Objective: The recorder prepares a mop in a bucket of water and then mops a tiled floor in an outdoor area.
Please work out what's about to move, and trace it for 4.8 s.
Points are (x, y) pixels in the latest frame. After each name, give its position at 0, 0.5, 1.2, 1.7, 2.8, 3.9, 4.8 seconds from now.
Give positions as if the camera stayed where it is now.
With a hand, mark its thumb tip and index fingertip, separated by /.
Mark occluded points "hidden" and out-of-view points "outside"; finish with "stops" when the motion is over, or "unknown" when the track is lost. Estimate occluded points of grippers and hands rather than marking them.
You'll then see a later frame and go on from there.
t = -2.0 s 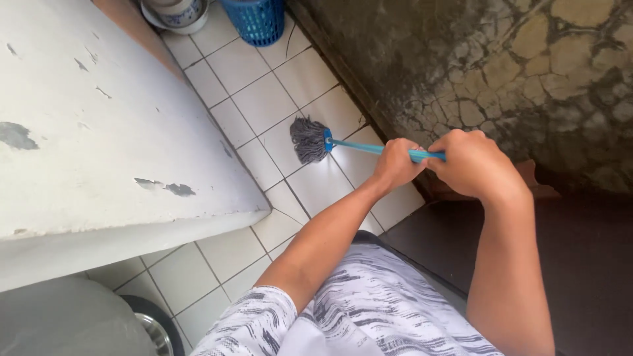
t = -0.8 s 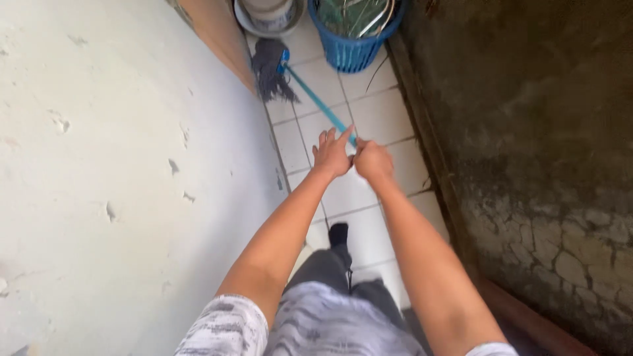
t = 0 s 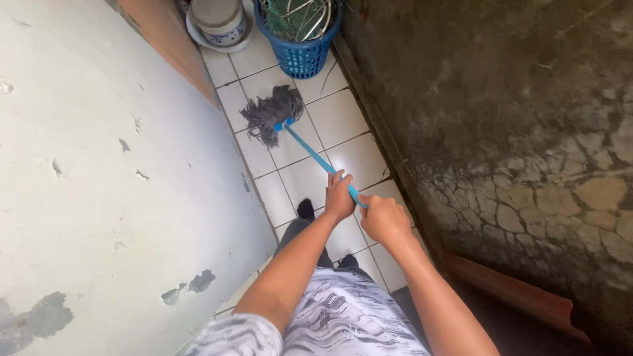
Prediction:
grey string mop with blue handle: (305, 145) (262, 53) (250, 32) (289, 124) (263, 80) (332, 220) (430, 288)
left hand: (357, 186)/(351, 182) (290, 112)/(287, 82) (289, 92)/(286, 65) (353, 149)/(344, 150) (319, 128)/(316, 119) (382, 222)/(377, 221) (466, 304)/(454, 299)
right hand: (364, 210)/(362, 196) (292, 100)/(296, 95) (286, 70)/(290, 67) (357, 159)/(364, 150) (330, 125)/(321, 113) (416, 229)/(434, 227) outside

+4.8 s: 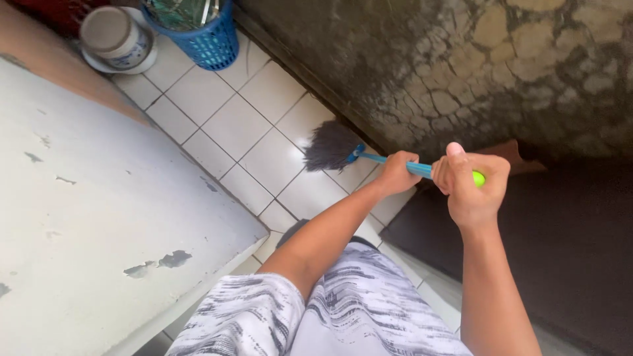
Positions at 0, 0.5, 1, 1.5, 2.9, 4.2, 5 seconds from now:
grey string mop with blue handle: (372, 157) (308, 210) (363, 258) (442, 285) outside outside outside
left hand: (420, 171)/(409, 171) (372, 215)/(367, 214) (411, 246)/(396, 248) (476, 277)/(470, 269) outside outside outside
right hand: (460, 146)/(459, 190) (420, 221)/(420, 253) (476, 308)/(487, 343) (515, 349)/outside outside outside outside

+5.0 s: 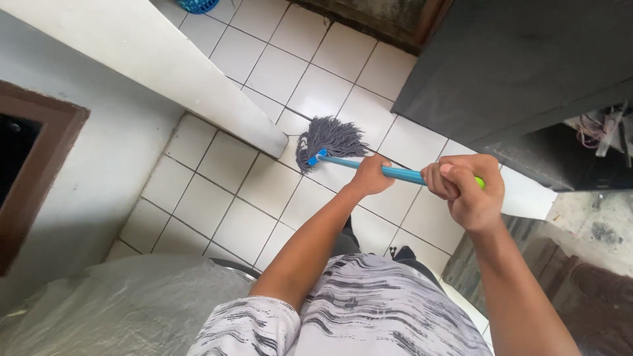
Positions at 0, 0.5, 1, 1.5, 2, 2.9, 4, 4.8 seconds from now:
grey string mop with blue handle: (341, 162) (522, 253) (557, 303) (355, 233) (358, 240) (512, 354) (190, 238) (79, 174)
left hand: (391, 176)/(385, 176) (547, 271)/(541, 268) (596, 305)/(581, 293) (397, 212)/(395, 209) (407, 243)/(404, 240) (557, 341)/(547, 326) (249, 205)/(246, 212) (150, 148)/(152, 154)
right hand: (448, 167)/(463, 194) outside outside (495, 272)/(503, 292) (492, 309)/(502, 352) outside (204, 271)/(229, 272) (55, 169)/(73, 170)

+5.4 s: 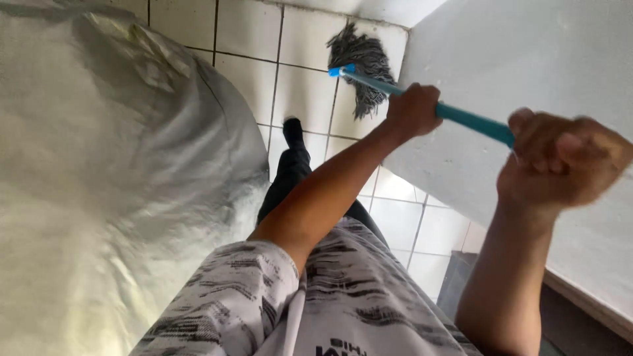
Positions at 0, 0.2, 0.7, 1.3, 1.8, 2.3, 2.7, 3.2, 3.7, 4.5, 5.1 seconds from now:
grey string mop with blue handle: (374, 83) (327, 59) (207, 6) (309, 18) (489, 122) (404, 196) (320, 270) (359, 329) outside outside (340, 340)
left hand: (438, 115)/(429, 112) (409, 91)/(397, 91) (283, 21)/(279, 24) (364, 45)/(355, 49) (505, 142)/(494, 144) (446, 186)/(441, 183) (364, 221)/(355, 224) (399, 287)/(388, 290) outside (414, 355)/(411, 352) (383, 294)/(380, 295)
right hand: (579, 149)/(552, 146) (550, 80)/(519, 118) outside (494, 24)/(477, 42) outside (606, 291)/(589, 312) outside outside outside outside outside

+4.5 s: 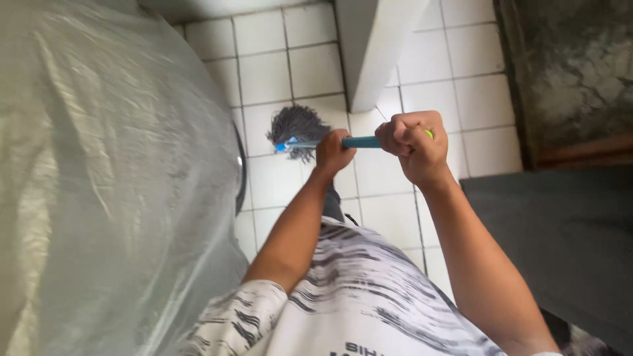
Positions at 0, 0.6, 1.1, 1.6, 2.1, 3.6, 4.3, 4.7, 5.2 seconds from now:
grey string mop with blue handle: (305, 144) (237, 88) (253, 104) (401, 161) (410, 227) outside outside outside outside
left hand: (352, 144)/(349, 144) (302, 95)/(299, 94) (321, 108)/(314, 114) (452, 179)/(440, 180) (462, 237)/(455, 233) outside outside outside outside
right hand: (403, 135)/(416, 147) (323, 26)/(335, 47) (351, 65)/(364, 89) (512, 205)/(524, 234) (576, 310)/(573, 340) outside outside outside outside

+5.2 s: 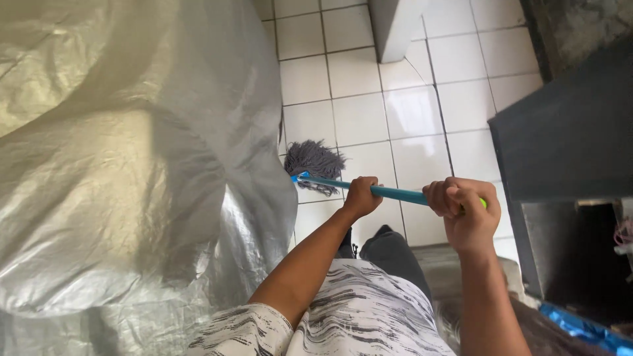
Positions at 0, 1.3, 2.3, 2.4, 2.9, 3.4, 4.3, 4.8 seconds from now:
grey string mop with blue handle: (328, 182) (446, 291) (456, 241) (480, 238) (533, 268) (489, 255) (376, 291) (372, 328)
left hand: (382, 187)/(370, 194) (486, 302)/(481, 287) (466, 250)/(453, 253) (484, 254)/(471, 255) (535, 300)/(531, 292) (518, 292)/(512, 284) (431, 270)/(422, 273) (409, 288)/(401, 294)
right hand: (452, 189)/(462, 213) outside outside outside outside outside (575, 335)/outside outside

